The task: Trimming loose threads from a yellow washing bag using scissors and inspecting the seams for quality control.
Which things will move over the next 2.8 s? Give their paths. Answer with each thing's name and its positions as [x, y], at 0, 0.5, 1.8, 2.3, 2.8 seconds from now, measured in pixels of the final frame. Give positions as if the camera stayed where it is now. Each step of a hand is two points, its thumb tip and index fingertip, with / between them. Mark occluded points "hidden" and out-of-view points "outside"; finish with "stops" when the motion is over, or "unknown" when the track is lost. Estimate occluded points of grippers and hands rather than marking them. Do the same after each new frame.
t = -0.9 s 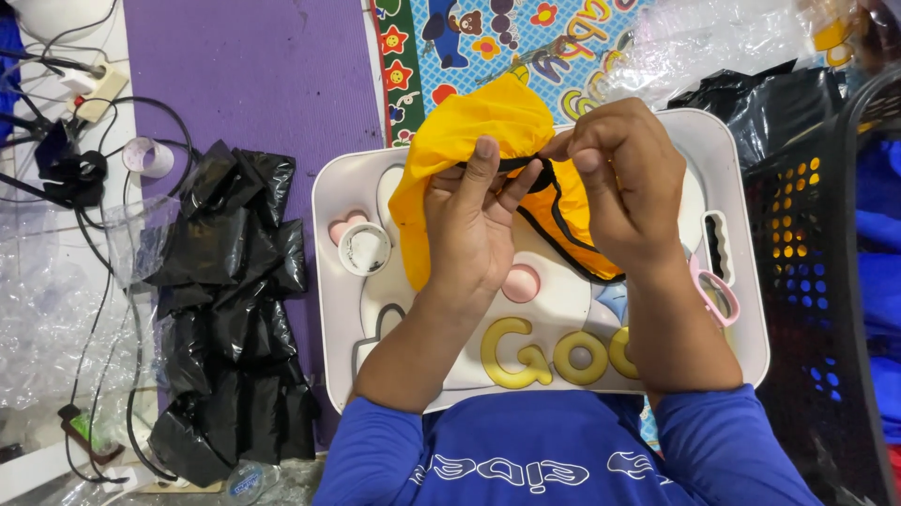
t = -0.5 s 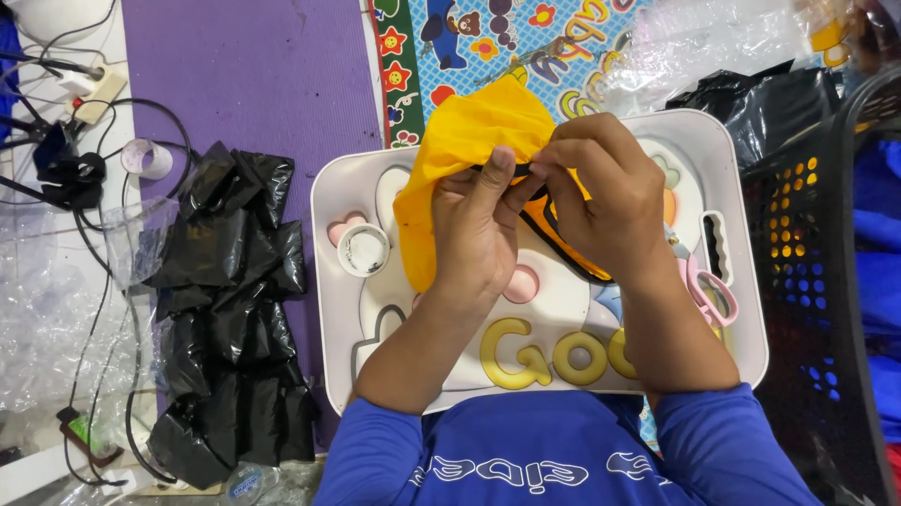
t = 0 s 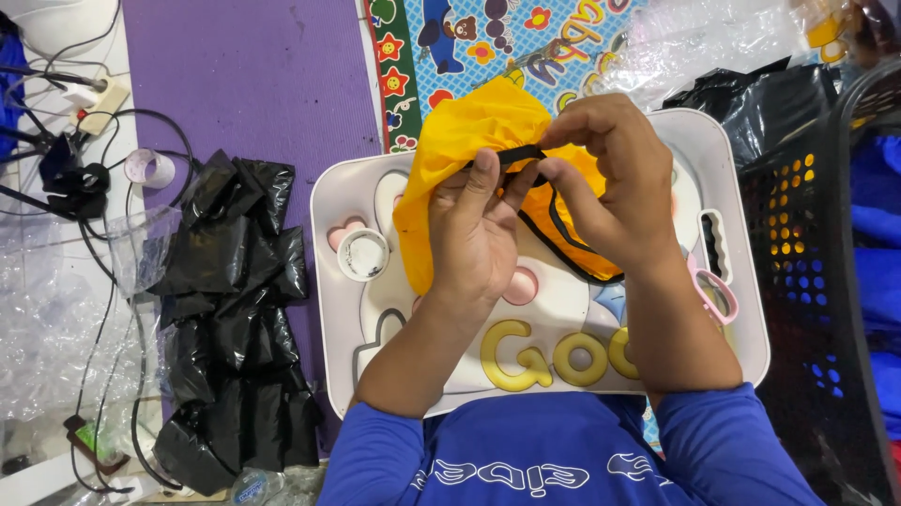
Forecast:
yellow washing bag with black trim: [504, 166] [540, 166] [531, 213] [529, 214] [540, 220]
left hand: [483, 145]/[493, 135] [536, 190]/[545, 160] [528, 173]/[530, 158] [536, 175]/[526, 162] [520, 174]/[514, 158]
right hand: [550, 149]/[557, 131] [570, 144]/[582, 130] [549, 159]/[548, 161] [564, 155]/[561, 164] [689, 191]/[701, 188]

